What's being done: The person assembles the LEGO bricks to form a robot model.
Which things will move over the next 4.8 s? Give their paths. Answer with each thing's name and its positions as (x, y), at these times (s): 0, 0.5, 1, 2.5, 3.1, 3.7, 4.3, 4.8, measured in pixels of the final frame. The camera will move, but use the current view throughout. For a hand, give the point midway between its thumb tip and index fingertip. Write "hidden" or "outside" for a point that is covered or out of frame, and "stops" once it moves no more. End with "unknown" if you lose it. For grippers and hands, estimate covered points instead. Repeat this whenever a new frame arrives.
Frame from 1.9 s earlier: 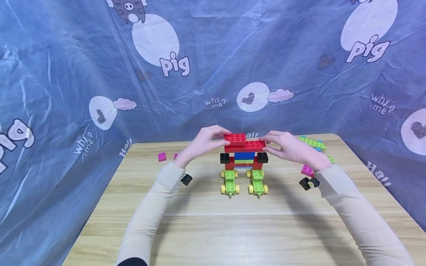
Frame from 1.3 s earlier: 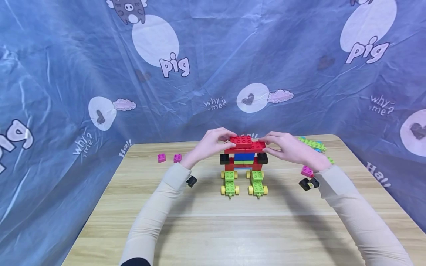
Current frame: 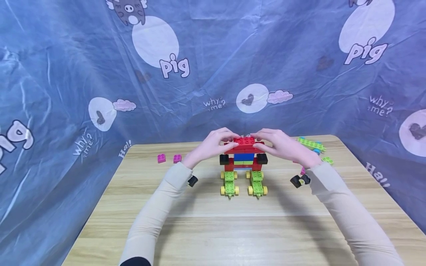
left hand: (243, 142) (242, 142) (242, 142) (243, 143) (243, 143) (243, 143) (237, 141) (208, 140)

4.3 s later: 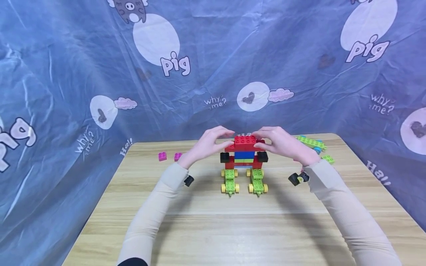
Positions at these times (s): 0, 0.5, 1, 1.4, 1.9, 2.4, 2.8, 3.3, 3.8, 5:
pink 2x2 toy brick: (178, 157) (178, 157) (178, 157) (178, 157) (179, 159) (180, 161) (180, 163) (181, 162) (189, 154) (210, 140)
left hand: (238, 139) (209, 138) (188, 150) (185, 156) (183, 161) (185, 164) (185, 165) (185, 163) (193, 154) (215, 141)

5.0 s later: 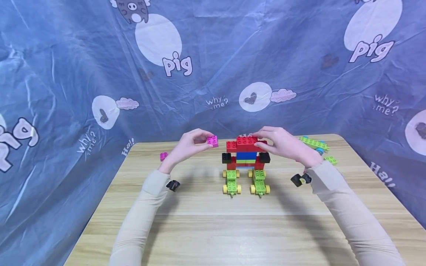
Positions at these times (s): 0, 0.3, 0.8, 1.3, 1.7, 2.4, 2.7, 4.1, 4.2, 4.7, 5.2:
pink 2x2 toy brick: (212, 141) (218, 140) (224, 140) (225, 141) stops
left hand: (217, 141) (221, 140) (227, 142) (230, 143) (230, 143) (231, 143) (231, 143) (232, 143) (232, 143) (231, 143) (208, 140)

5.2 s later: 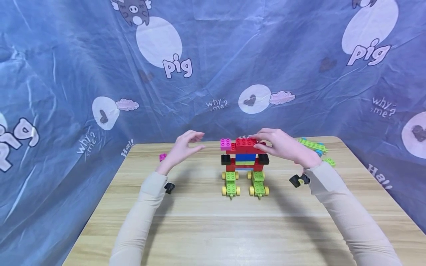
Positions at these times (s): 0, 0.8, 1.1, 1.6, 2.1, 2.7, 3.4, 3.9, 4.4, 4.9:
pink 2x2 toy brick: (162, 157) (163, 156) (164, 158) (167, 161) (171, 163) (174, 164) (186, 157) (193, 150) (200, 143) (208, 139)
left hand: (208, 141) (168, 155) (168, 159) (169, 161) (174, 165) (178, 166) (189, 157) (197, 150) (203, 145) (211, 139)
right hand: (257, 144) (257, 144) (257, 145) (257, 144) (258, 145) (257, 144) (245, 142) (235, 144) stops

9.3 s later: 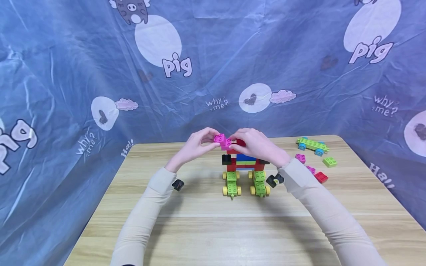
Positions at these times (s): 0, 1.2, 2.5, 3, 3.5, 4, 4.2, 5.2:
right hand: (234, 145) (234, 145) (234, 145) (234, 145) (234, 145) (234, 145) (235, 143) (282, 132)

